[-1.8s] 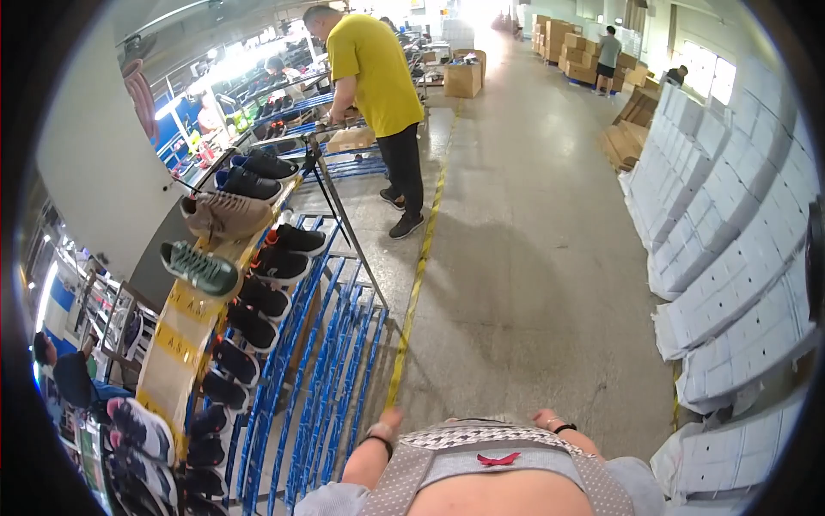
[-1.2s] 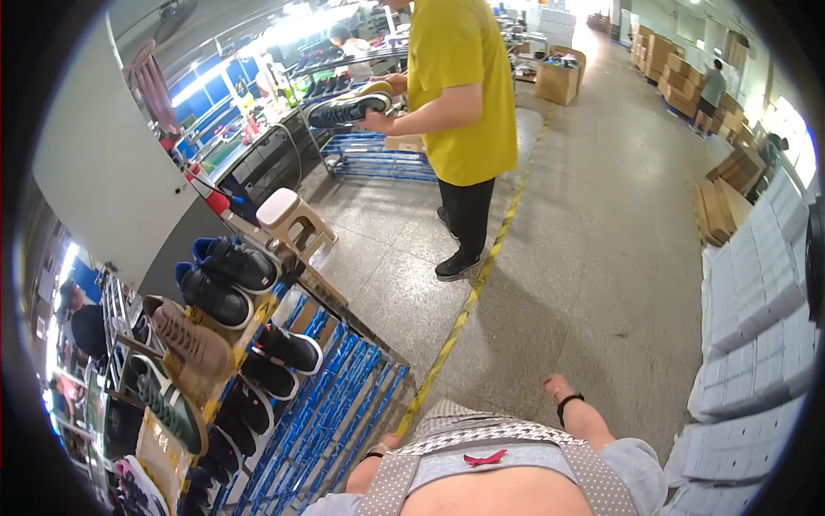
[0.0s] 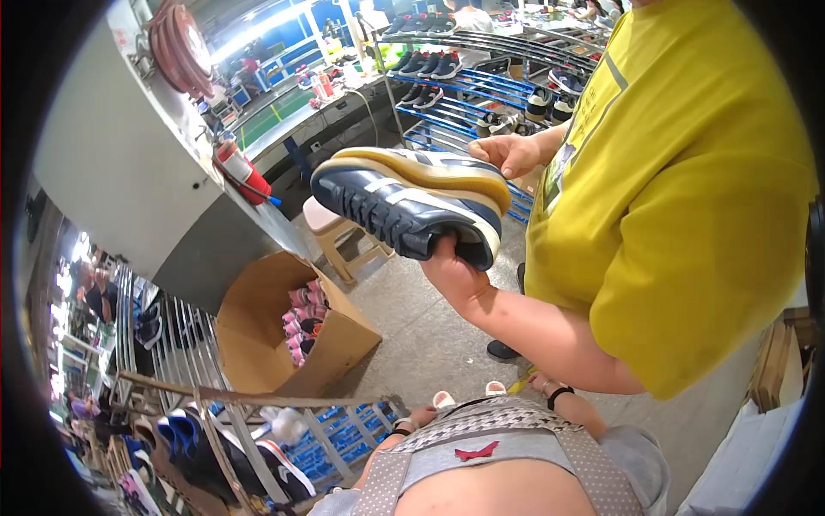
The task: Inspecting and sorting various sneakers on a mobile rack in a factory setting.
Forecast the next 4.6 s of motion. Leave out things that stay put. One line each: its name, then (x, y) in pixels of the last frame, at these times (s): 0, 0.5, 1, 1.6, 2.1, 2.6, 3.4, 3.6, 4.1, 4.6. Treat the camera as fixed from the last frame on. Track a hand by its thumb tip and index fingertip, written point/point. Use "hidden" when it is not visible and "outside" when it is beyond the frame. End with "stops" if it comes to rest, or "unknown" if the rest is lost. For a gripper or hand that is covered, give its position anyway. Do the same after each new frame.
left hand: (438, 416)/(436, 413) (412, 398)/(414, 394) (412, 397)/(416, 395) (389, 377)/(392, 375) (363, 329)/(364, 334) (356, 241)/(357, 245) (400, 188)/(401, 190) (407, 180)/(406, 185) (410, 155)/(409, 159) (474, 126)/(478, 133)
right hand: (526, 396)/(524, 390) (523, 396)/(523, 392) (516, 393)/(516, 390) (460, 346)/(464, 347) (427, 279)/(426, 278) (453, 294)/(457, 295) (447, 242)/(447, 244) (449, 224)/(450, 228) (434, 223)/(432, 232) (542, 151)/(551, 165)

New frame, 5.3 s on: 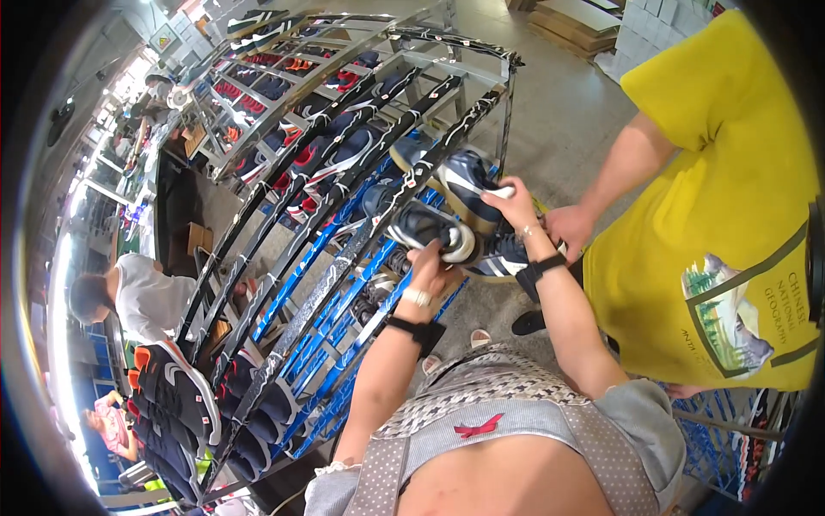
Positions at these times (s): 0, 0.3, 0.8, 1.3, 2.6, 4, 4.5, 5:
navy sneaker with white stripes and gum sole: (429, 230) (403, 282) (397, 301) (368, 241) (392, 259) (418, 213) (420, 195) (420, 195)
navy sneaker with white stripes and gum sole: (469, 187) (456, 224) (448, 257) (450, 225) (400, 216) (435, 173) (443, 161) (443, 161)
left hand: (434, 240)/(439, 237) (394, 297)/(411, 289) (392, 324)/(400, 313) (392, 284)/(393, 275) (423, 299)/(419, 295) (480, 395)/(484, 396) (493, 394)/(500, 393) (522, 422)/(525, 419)
right hand: (480, 197)/(495, 186) (498, 239)/(500, 235) (498, 292)/(503, 275) (460, 248)/(477, 233) (441, 275)/(412, 250) (457, 232)/(446, 206) (458, 258)/(446, 250) (441, 280)/(426, 276)

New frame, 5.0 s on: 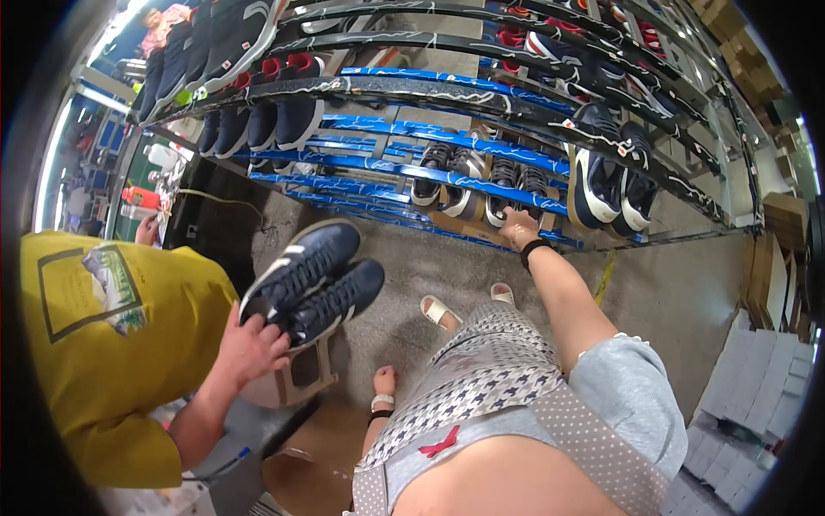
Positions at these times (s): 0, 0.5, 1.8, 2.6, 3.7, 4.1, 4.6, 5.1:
pair of grey sneakers with white stripes: (514, 191) (535, 228) (579, 356) (610, 373) (577, 387) (569, 381) (546, 381) (539, 385)
left hand: (392, 366)/(396, 367) (456, 336)/(458, 334) (528, 374)/(538, 354) (589, 432)/(576, 394) (545, 384)/(535, 371) (540, 390)/(534, 362) (507, 370)/(520, 356) (502, 388)/(505, 368)
right hand: (506, 226)/(503, 209) (548, 246)/(545, 239) (628, 391)/(639, 370) (620, 390)/(637, 374) (610, 404)/(622, 403) (607, 397)/(621, 394) (582, 391)/(569, 383) (579, 403)/(568, 402)

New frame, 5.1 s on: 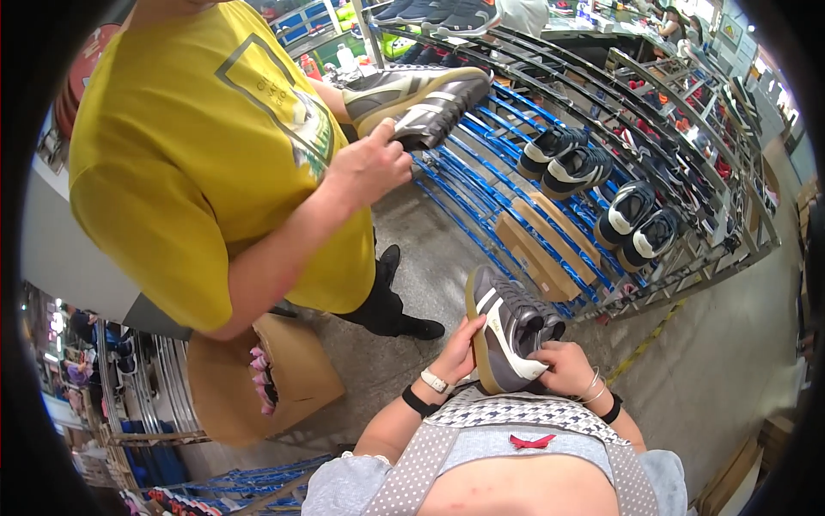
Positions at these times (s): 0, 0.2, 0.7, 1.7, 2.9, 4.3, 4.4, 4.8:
pair of grey sneakers with white stripes: (513, 330) (511, 330) (515, 329) (531, 345) (536, 338) (548, 343) stops
left hand: (481, 318)/(492, 308) (479, 320)/(486, 312) (482, 320)/(490, 309) (499, 335)/(506, 324) (514, 336)/(511, 321) (520, 339)/(515, 319) (515, 340)/(512, 324) (503, 347)/(503, 334)
right hand: (538, 370)/(529, 362) (537, 371)/(528, 362) (541, 376)/(529, 368) (555, 389)/(544, 381) (558, 378)/(549, 369) (566, 379)/(558, 372) stops

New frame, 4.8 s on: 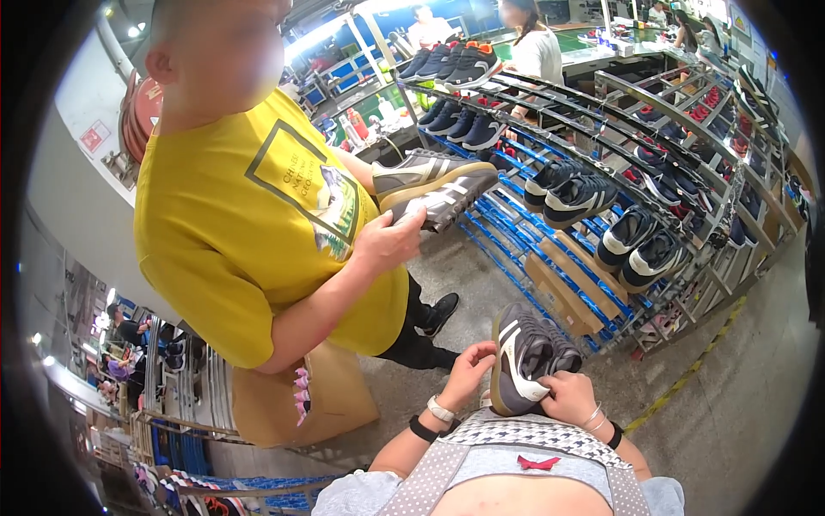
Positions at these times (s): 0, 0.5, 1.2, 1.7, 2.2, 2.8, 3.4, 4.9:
pair of grey sneakers with white stripes: (532, 360) (530, 362) (533, 365) (531, 368) (531, 370) (542, 371) (546, 371) (539, 376)
left hand: (493, 359)/(496, 348) (495, 366)/(497, 356) (495, 370)/(497, 359) (496, 371)/(497, 361) (494, 370)/(496, 361) (494, 373)/(499, 363) (500, 377)/(503, 368) (506, 382)/(510, 371)

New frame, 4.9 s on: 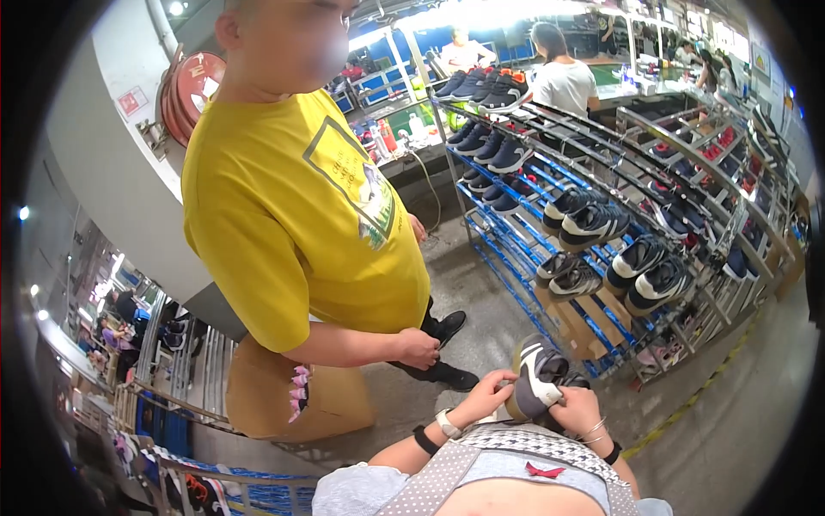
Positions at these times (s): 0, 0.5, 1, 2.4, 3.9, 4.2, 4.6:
pair of grey sneakers with white stripes: (547, 378) (545, 377) (546, 376) (576, 346) (671, 198) stops
navy sneaker with white stripes and gold logo: (567, 210) (567, 210) (567, 210) (567, 210) (548, 212) (539, 223) (558, 293)
left hand: (512, 388)/(516, 378) (507, 386)/(513, 376) (501, 391)/(509, 376) (508, 354)/(539, 350) (527, 234)/(534, 208) (499, 255)/(510, 218) (509, 313)/(529, 267)
right hand: (550, 404)/(550, 395) (547, 398)/(548, 389) (547, 399)/(546, 390) (576, 407)/(569, 397) (584, 266)/(585, 257) (552, 254)/(584, 250) (573, 281)/(618, 292)

